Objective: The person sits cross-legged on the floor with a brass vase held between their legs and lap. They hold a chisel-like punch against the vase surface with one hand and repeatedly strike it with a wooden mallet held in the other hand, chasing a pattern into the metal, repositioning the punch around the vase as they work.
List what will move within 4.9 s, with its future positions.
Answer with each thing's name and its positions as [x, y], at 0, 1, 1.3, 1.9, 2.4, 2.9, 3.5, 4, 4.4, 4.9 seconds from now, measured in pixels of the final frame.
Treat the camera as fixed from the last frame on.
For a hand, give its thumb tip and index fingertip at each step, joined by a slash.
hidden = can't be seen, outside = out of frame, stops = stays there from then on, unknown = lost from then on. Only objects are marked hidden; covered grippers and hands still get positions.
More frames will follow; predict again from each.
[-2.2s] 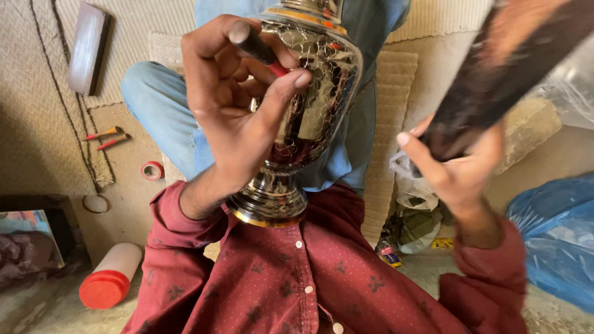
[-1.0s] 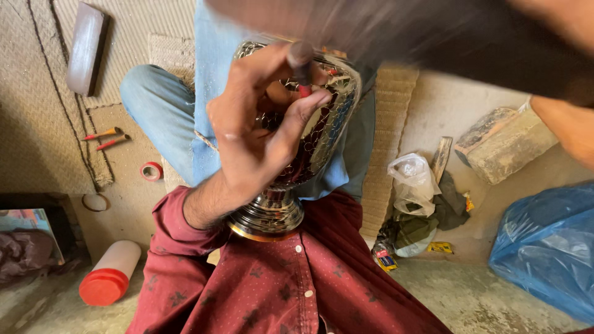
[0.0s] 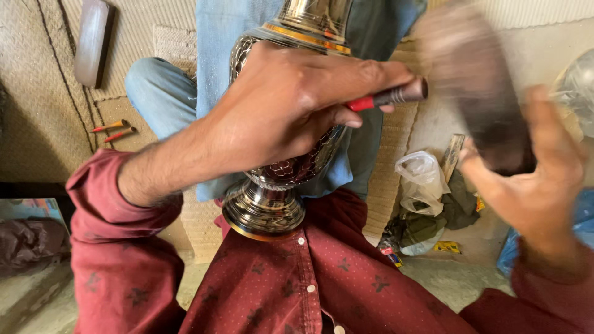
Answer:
metal punch with red tape: [382, 97] [319, 68] [287, 79] [261, 83] [248, 98] [261, 77] [264, 70] [271, 76] [259, 62] [302, 82]
dark wooden mallet: [478, 93] [482, 123] [521, 80] [486, 51] [385, 48] [409, 47] [450, 59] [408, 54] [485, 51] [498, 76]
left hand: [354, 124]/[404, 72] [323, 98]/[331, 39] [293, 104]/[277, 51] [271, 98]/[244, 52] [266, 110]/[227, 83] [275, 93]/[241, 57] [273, 99]/[257, 41] [269, 91]/[261, 47] [274, 86]/[243, 39] [298, 104]/[299, 58]
right hand: [469, 151]/[512, 108] [416, 152]/[490, 140] [471, 123]/[489, 111] [474, 98]/[483, 87] [479, 95]/[488, 81] [483, 99]/[492, 82] [483, 109]/[492, 90] [485, 106]/[497, 94] [482, 104]/[495, 79] [448, 125]/[462, 89]

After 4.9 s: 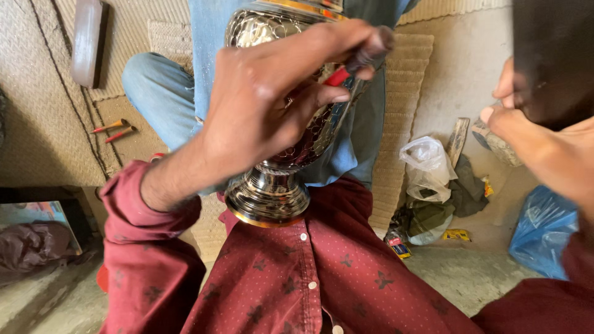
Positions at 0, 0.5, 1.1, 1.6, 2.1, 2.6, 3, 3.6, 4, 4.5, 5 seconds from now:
metal punch with red tape: [355, 63] [372, 122] [349, 179] [249, 92] [277, 94] [277, 101] [322, 103] [359, 126] [364, 143] [360, 172] [343, 108]
dark wooden mallet: [554, 56] [449, 127] [437, 225] [426, 215] [479, 92] [537, 99] [436, 84] [469, 111] [436, 137] [463, 213] [465, 114]
left hand: [346, 89]/[360, 34] [343, 131]/[399, 109] [324, 175]/[369, 197] [280, 109]/[250, 80] [298, 110]/[264, 81] [300, 114]/[265, 88] [324, 119]/[316, 82] [338, 143]/[374, 111] [340, 155]/[390, 132] [335, 180]/[394, 180] [339, 128]/[352, 91]
right hand: [491, 113]/[512, 71] [445, 162]/[486, 136] [389, 184]/[411, 185] [330, 178]/[365, 160] [398, 156]/[433, 130] [460, 124]/[479, 102] [469, 130]/[462, 64] [438, 157]/[509, 114] [409, 175]/[451, 157] [395, 183]/[412, 180] [432, 158]/[502, 146]

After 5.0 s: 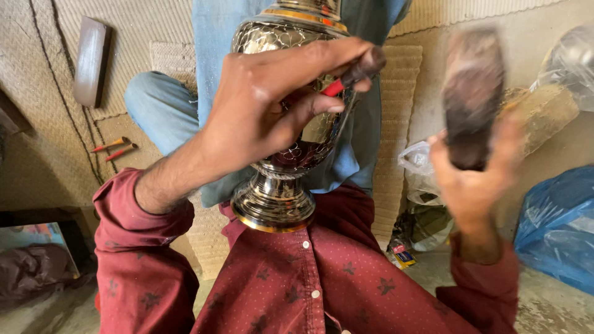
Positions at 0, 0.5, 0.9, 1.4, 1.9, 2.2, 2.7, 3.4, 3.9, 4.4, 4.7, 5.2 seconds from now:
metal punch with red tape: [351, 75] [347, 75] [325, 80] [291, 96] [318, 85] [324, 88] [369, 118] [368, 166] [358, 72] [365, 96] [357, 88] [304, 88]
dark wooden mallet: [473, 96] [509, 62] [572, 61] [399, 53] [495, 60] [452, 69] [518, 113] [426, 181] [456, 140] [468, 94] [523, 77] [457, 52]
left hand: [346, 103]/[362, 50] [330, 101]/[345, 50] [327, 99]/[323, 59] [308, 103]/[279, 73] [321, 109]/[306, 65] [324, 105]/[323, 66] [333, 132]/[390, 97] [330, 160]/[403, 170] [345, 110]/[378, 54] [341, 113]/[378, 69] [330, 107]/[360, 65] [310, 106]/[295, 61]
right hand: [440, 148]/[518, 124] [462, 116]/[500, 65] [514, 88]/[529, 72] [483, 80]/[447, 17] [470, 95]/[459, 31] [487, 117]/[495, 65] [447, 164]/[496, 120] [409, 181]/[427, 181] [424, 162]/[484, 148] [458, 144]/[547, 95] [472, 133]/[524, 76] [480, 107]/[466, 78]

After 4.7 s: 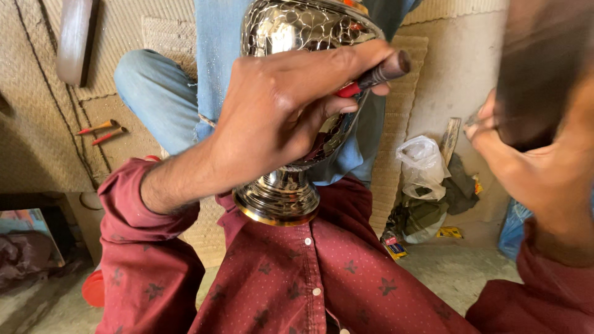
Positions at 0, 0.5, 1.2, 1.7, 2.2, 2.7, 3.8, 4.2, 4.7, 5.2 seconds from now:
metal punch with red tape: [371, 77] [310, 76] [320, 71] [373, 99] [386, 137] [375, 170] [354, 82] [316, 74] [304, 79] [329, 83]
dark wooden mallet: [540, 70] [472, 40] [503, 43] [491, 81] [476, 150] [446, 193] [532, 64] [525, 45] [442, 44] [591, 148]
left hand: [338, 97]/[377, 50] [316, 96]/[302, 44] [327, 97]/[314, 50] [356, 125]/[389, 74] [345, 142]/[416, 130] [340, 156]/[416, 176] [334, 102]/[353, 55] [317, 96]/[300, 46] [319, 95]/[289, 50] [331, 102]/[324, 62]
right hand: [481, 128]/[542, 69] [492, 101]/[478, 70] [536, 97]/[522, 50] [483, 144]/[549, 81] [437, 171]/[509, 153] [414, 177]/[467, 179] [485, 131]/[530, 63] [508, 79]/[488, 20] [489, 76]/[479, 39] [566, 98]/[577, 86]

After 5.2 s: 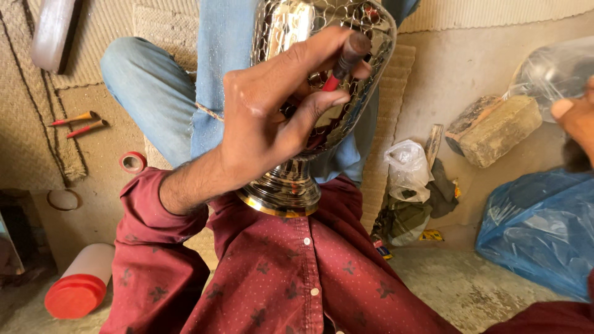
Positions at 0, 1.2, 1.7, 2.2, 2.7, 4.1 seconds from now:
metal punch with red tape: [343, 65] [388, 111] [387, 143] [380, 159] [382, 88] [319, 74]
dark wooden mallet: [577, 156] [506, 107] [451, 162] [440, 174] [546, 121] [514, 33]
left hand: [341, 89]/[343, 37] [358, 123]/[410, 90] [353, 152]/[427, 141] [350, 152]/[426, 163] [357, 117]/[394, 66] [329, 91]/[312, 46]
right hand: [554, 107]/[564, 97] [465, 156]/[548, 114] [429, 175]/[492, 163] [430, 176]/[486, 174] [474, 147]/[563, 130] [529, 98]/[532, 78]

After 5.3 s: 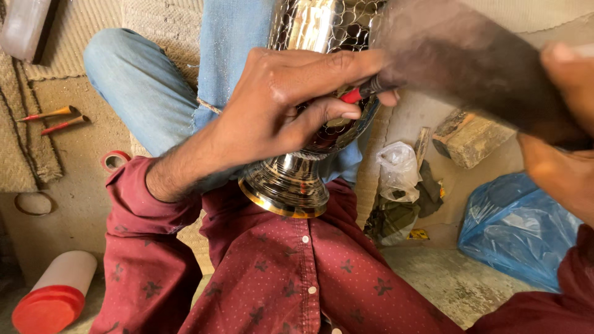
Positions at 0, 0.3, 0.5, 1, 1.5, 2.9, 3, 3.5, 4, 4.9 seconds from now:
metal punch with red tape: [368, 87] [368, 76] [351, 76] [311, 85] [379, 94] [398, 132] [392, 149] [383, 168] [378, 170] [304, 81]
dark wooden mallet: [478, 70] [557, 58] [531, 53] [460, 45] [585, 109] [472, 204] [474, 189] [482, 270] [481, 247] [576, 93]
left hand: [355, 110]/[383, 54] [352, 104]/[371, 55] [353, 99]/[356, 45] [332, 98]/[310, 54] [358, 123]/[386, 71] [368, 136]/[441, 134] [362, 148]/[433, 155] [349, 160]/[416, 189] [347, 162]/[402, 186] [324, 99]/[296, 54]
right hand: [523, 119]/[526, 108] [517, 111]/[509, 83] [517, 109]/[514, 83] [523, 103]/[523, 84] [531, 137]/[545, 124] [360, 167]/[428, 144] [376, 177]/[437, 157] [429, 205]/[457, 211] [421, 184]/[438, 193] [513, 106]/[522, 89]

